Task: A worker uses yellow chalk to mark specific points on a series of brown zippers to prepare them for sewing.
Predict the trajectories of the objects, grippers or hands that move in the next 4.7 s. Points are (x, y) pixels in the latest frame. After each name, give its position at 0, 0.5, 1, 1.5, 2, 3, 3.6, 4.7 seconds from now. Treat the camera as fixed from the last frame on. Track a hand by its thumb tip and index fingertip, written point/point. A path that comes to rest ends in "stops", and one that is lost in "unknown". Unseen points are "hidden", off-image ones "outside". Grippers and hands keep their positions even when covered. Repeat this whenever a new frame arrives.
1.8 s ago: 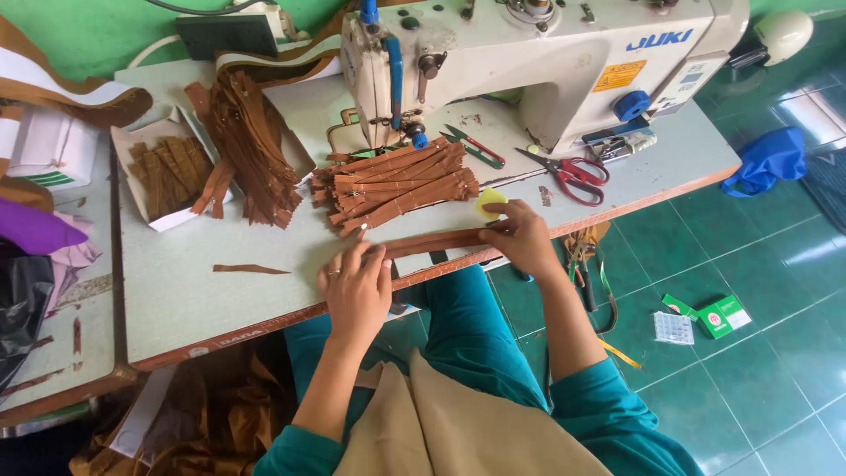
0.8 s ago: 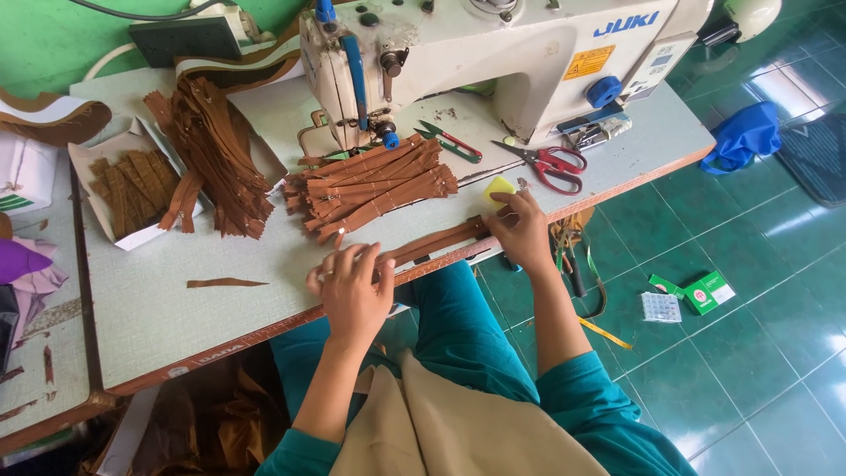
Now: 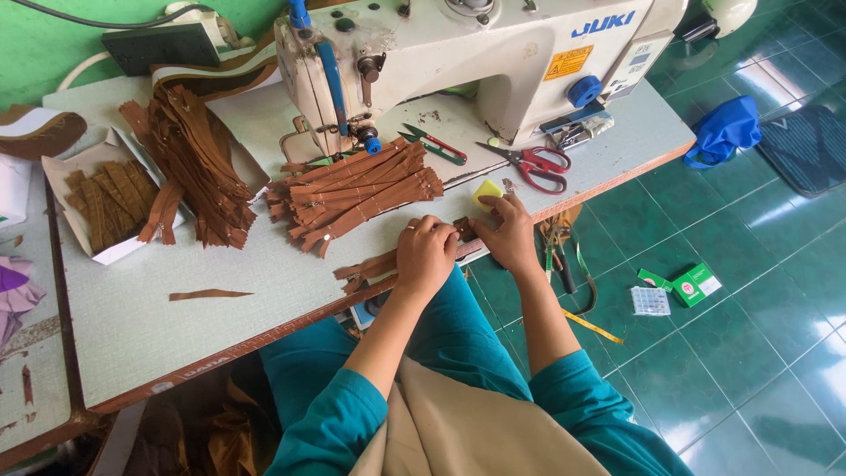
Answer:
yellow tailor's chalk: (486, 193) (477, 213) (460, 219) (468, 230) (485, 234) (485, 244) (417, 236) (423, 253)
brown zipper: (394, 262) (392, 263) (393, 263) (393, 262) (392, 262) (417, 248) stops
left hand: (455, 235)/(452, 230) (455, 233)/(451, 229) (454, 235)/(453, 232) (453, 233)/(452, 232) (453, 232)/(452, 232) (408, 254)/(410, 251) stops
right hand: (471, 221)/(480, 200) (481, 227)/(483, 196) (466, 229)/(458, 210) (475, 240)/(471, 220) (491, 240)/(477, 209) (490, 253)/(470, 222) (424, 243)/(417, 224) (427, 259)/(420, 241)

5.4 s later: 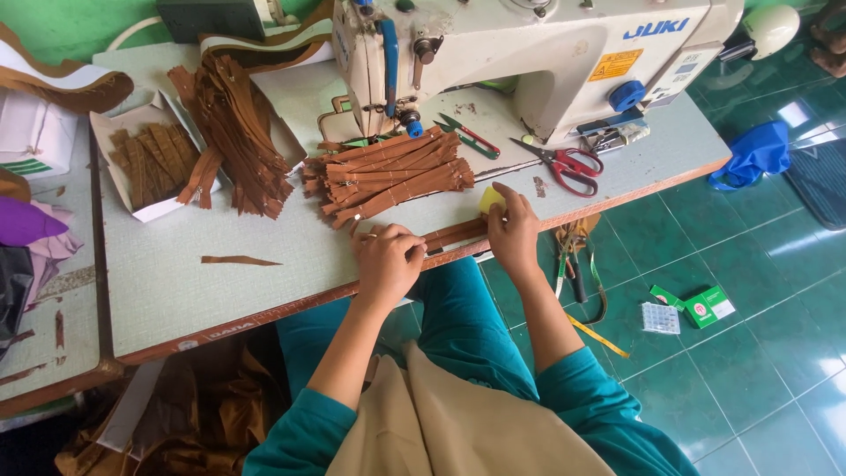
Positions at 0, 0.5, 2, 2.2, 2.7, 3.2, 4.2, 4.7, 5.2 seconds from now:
yellow tailor's chalk: (490, 198) (445, 225) (465, 252) (462, 269) (466, 264) (398, 238) (397, 255) (484, 212) (500, 198)
brown zipper: (436, 239) (430, 242) (433, 241) (432, 239) (419, 243) (438, 235) (425, 240) stops
left hand: (420, 247)/(422, 242) (422, 247)/(422, 244) (419, 248)/(421, 244) (418, 247)/(420, 243) (381, 257)/(384, 249) (387, 255)/(385, 251) (387, 254)/(383, 255) (386, 277)/(383, 260) (386, 257)/(381, 249)
right hand: (498, 205)/(497, 182) (450, 231)/(447, 210) (468, 259)/(451, 226) (467, 278)/(445, 236) (469, 272)/(443, 234) (405, 246)/(400, 226) (405, 263)/(398, 245) (482, 244)/(476, 219) (492, 219)/(495, 200)

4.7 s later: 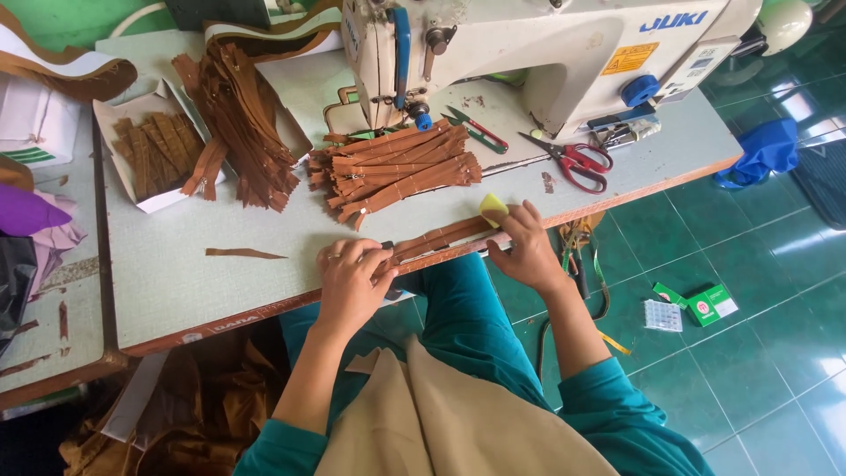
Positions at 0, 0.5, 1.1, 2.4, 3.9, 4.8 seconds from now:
yellow tailor's chalk: (492, 208) (508, 194) (531, 189) (496, 205) (509, 198) (457, 225)
brown zipper: (426, 243) (427, 240) (427, 243) (421, 245) (446, 236) (445, 240)
left hand: (391, 272)/(388, 255) (392, 252)/(386, 244) (493, 232)/(496, 223) (486, 225)/(485, 222) (424, 245)/(427, 241) (444, 237)/(443, 235)
right hand: (489, 241)/(483, 215) (499, 215)/(503, 196) (508, 213)/(524, 189) (500, 217)/(499, 197) (522, 206)/(518, 179) (460, 232)/(462, 210)

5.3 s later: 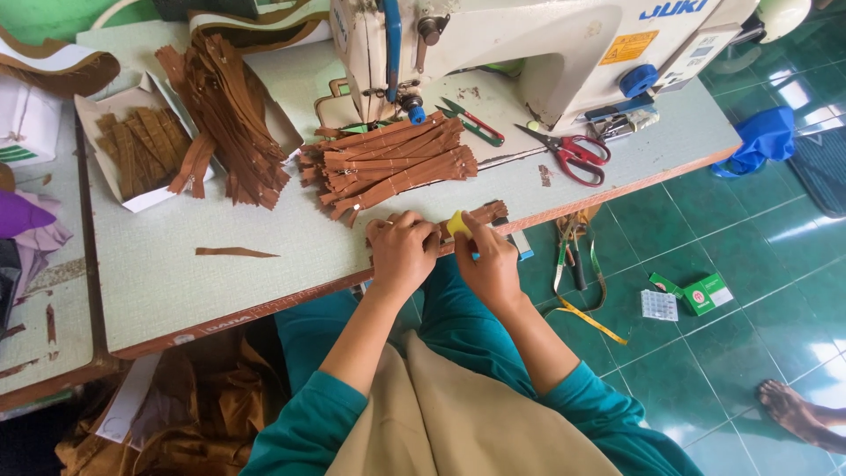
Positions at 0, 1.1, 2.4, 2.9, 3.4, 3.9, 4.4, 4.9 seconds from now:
yellow tailor's chalk: (457, 225) (469, 260) (435, 222) (430, 217) (432, 236) (447, 259) (448, 263) (409, 229)
brown zipper: (442, 234) (432, 235) (425, 238) (423, 237) (441, 229) (434, 232) (418, 240) (397, 245)
left hand: (439, 231)/(436, 231) (413, 240)/(417, 237) (420, 240)/(419, 238) (423, 235)/(418, 239) (424, 235)/(420, 238) (423, 238)/(421, 236) (379, 246)/(385, 241) (388, 248)/(386, 247)
right hand: (463, 235)/(464, 215) (466, 270)/(447, 232) (438, 229)/(438, 207) (433, 226)/(434, 207) (437, 245)/(437, 228) (445, 269)/(429, 237) (448, 273)/(429, 235) (412, 236)/(410, 213)

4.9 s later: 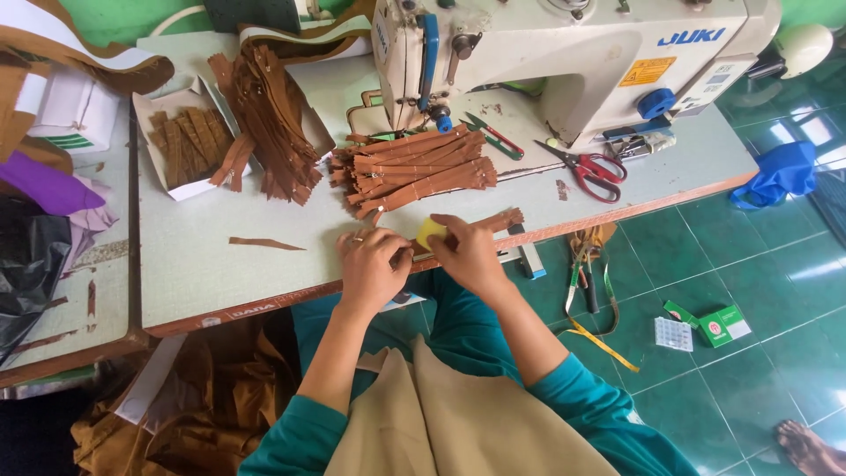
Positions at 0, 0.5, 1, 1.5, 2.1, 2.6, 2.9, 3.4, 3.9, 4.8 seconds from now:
yellow tailor's chalk: (431, 233) (415, 230) (419, 246) (425, 247) (482, 220) (511, 191) (489, 175) (484, 172) (493, 186) (434, 187)
brown zipper: (418, 247) (454, 230) (443, 234) (445, 234) (438, 231) (426, 194) (418, 181) (416, 189) (427, 198) hidden
left hand: (409, 250)/(408, 248) (411, 249)/(408, 247) (407, 252)/(406, 246) (405, 253)/(404, 251) (404, 245)/(405, 243) (381, 206)/(381, 203) (383, 205)/(377, 198) (369, 210)/(368, 195) (241, 173)/(219, 155) (232, 175)/(218, 148)
right hand: (433, 239)/(432, 217) (420, 239)/(421, 218) (424, 255)/(423, 237) (431, 256)/(429, 236) (485, 230)/(488, 207) (513, 197)/(522, 178) (493, 180)/(499, 160) (489, 177)/(495, 157) (499, 192)/(505, 169) (438, 191)/(436, 176)

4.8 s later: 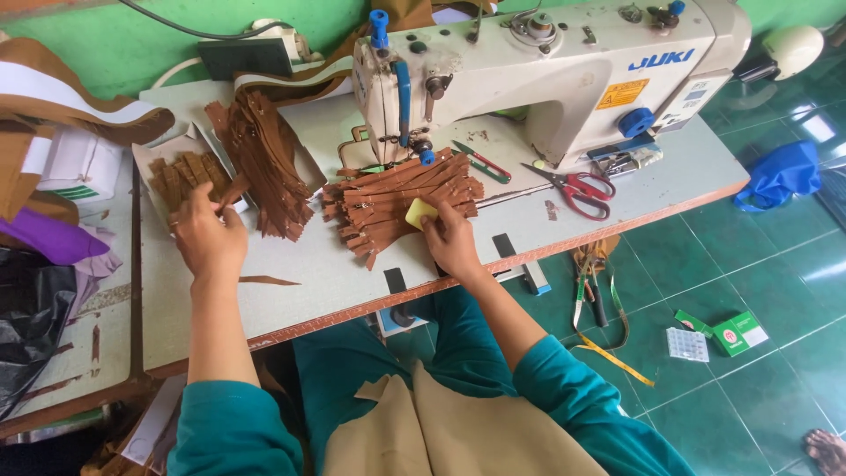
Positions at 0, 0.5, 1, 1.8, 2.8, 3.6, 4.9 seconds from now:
yellow tailor's chalk: (420, 213) (448, 211) (454, 219) (520, 217) (524, 210) (536, 209) (507, 237)
brown zipper: (234, 190) (395, 226) (427, 253) (444, 266) (446, 265) (475, 254) (429, 272)
left hand: (226, 212)/(211, 188) (396, 248)/(387, 219) (412, 268)/(416, 261) (399, 287)/(399, 283) (397, 289)/(396, 284) (474, 260)/(471, 252) (488, 251)/(488, 251)
right hand: (425, 217)/(422, 202) (436, 237)/(441, 211) (449, 257)/(447, 225) (498, 247)/(511, 221) (503, 238)/(517, 214) (523, 239)/(526, 211) (511, 248)/(512, 225)

